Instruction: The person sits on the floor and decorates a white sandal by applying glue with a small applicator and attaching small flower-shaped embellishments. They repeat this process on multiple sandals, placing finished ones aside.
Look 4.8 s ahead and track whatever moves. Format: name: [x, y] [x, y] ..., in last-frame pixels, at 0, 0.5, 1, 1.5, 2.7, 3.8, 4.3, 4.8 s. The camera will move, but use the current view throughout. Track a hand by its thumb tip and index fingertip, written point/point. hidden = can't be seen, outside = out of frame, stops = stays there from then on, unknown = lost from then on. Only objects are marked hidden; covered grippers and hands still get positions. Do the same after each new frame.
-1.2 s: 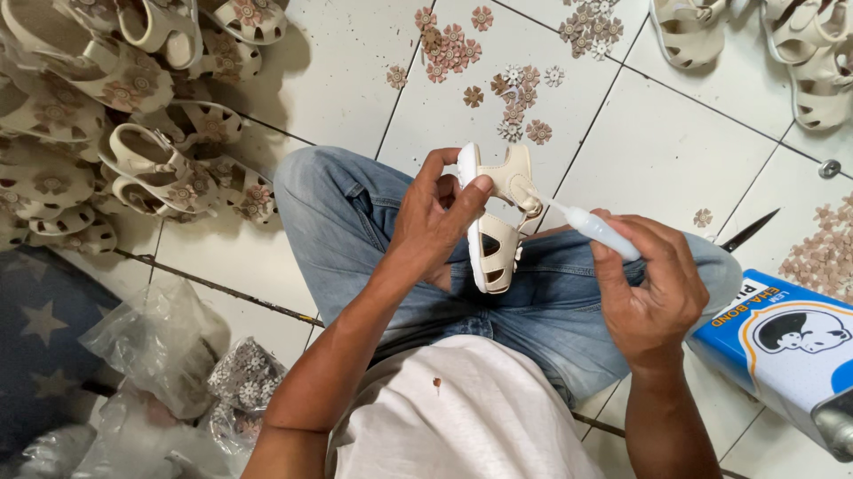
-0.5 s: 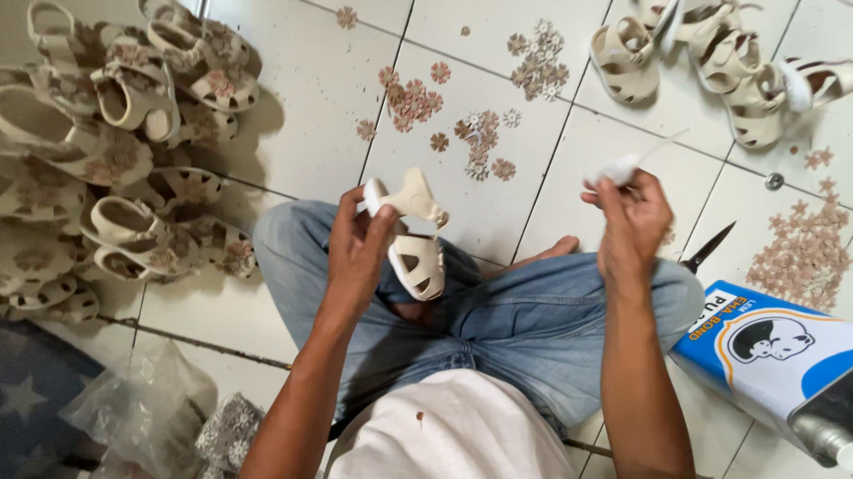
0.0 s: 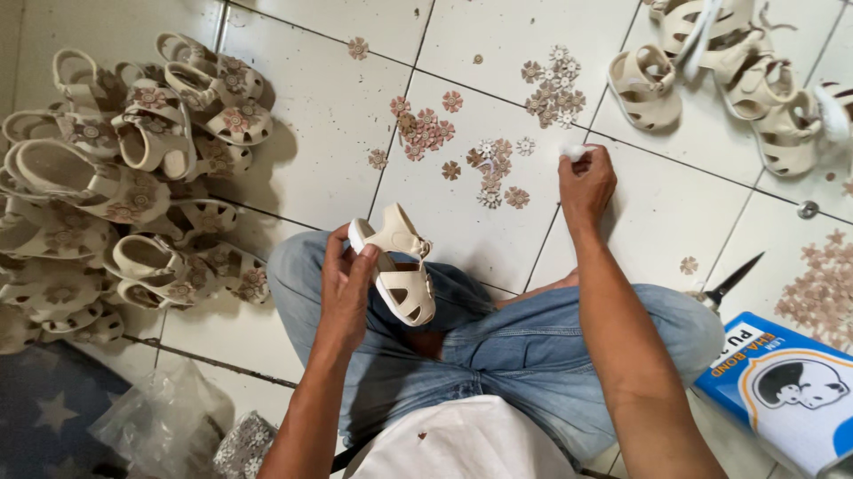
cream toddler sandal: [396, 266] [391, 259] [385, 257] [385, 260] [403, 272] [410, 282] [419, 297] [431, 306]
small flower embellishment: [525, 146] [525, 146] [525, 146] [519, 155] [427, 258] [432, 261] [435, 278] [450, 288]
left hand: [370, 247]/[365, 228] [365, 240]/[362, 223] [356, 238]/[357, 223] [359, 239]/[357, 224] [381, 252]/[375, 231] [400, 267]/[384, 236] [407, 273]/[401, 248] [425, 290]/[411, 252]
right hand: [561, 154]/[579, 148] [519, 183]/[526, 172] [522, 181]/[535, 164] [525, 160]/[522, 148] [436, 263]/[437, 252] [437, 260]/[445, 259] [439, 282]/[437, 261] [449, 289]/[445, 290]

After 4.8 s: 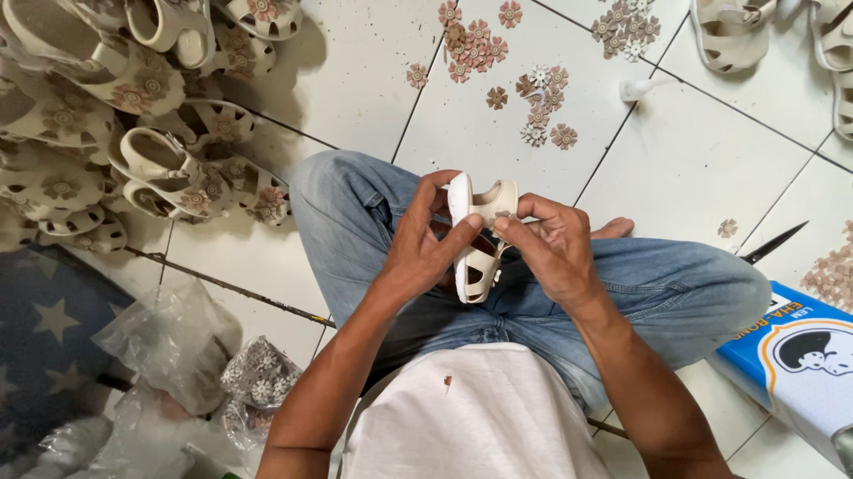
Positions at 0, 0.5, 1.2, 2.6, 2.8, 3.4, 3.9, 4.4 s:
cream toddler sandal: [478, 237] [488, 244] [505, 248] [502, 248] [491, 236] [479, 203] [471, 194] [471, 190]
small plastic glue bottle: [632, 90] [632, 90] [632, 90] [632, 90] [632, 90] [641, 92] [614, 201] [619, 254]
small flower embellishment: [501, 220] [516, 234] [530, 239] [527, 229] [495, 203] hidden hidden hidden
left hand: [477, 218]/[460, 177] [488, 226]/[468, 180] [510, 238]/[487, 188] [497, 217]/[487, 185] [461, 199]/[489, 202] [441, 151]/[496, 157] [430, 158]/[498, 163] [425, 165]/[485, 159]
right hand: [501, 220]/[495, 221] [520, 241]/[502, 229] [533, 241]/[519, 239] [569, 237]/[572, 231] [611, 190]/[623, 178] [618, 88]/[639, 88] [613, 211]/[613, 197] [624, 267]/[625, 243]

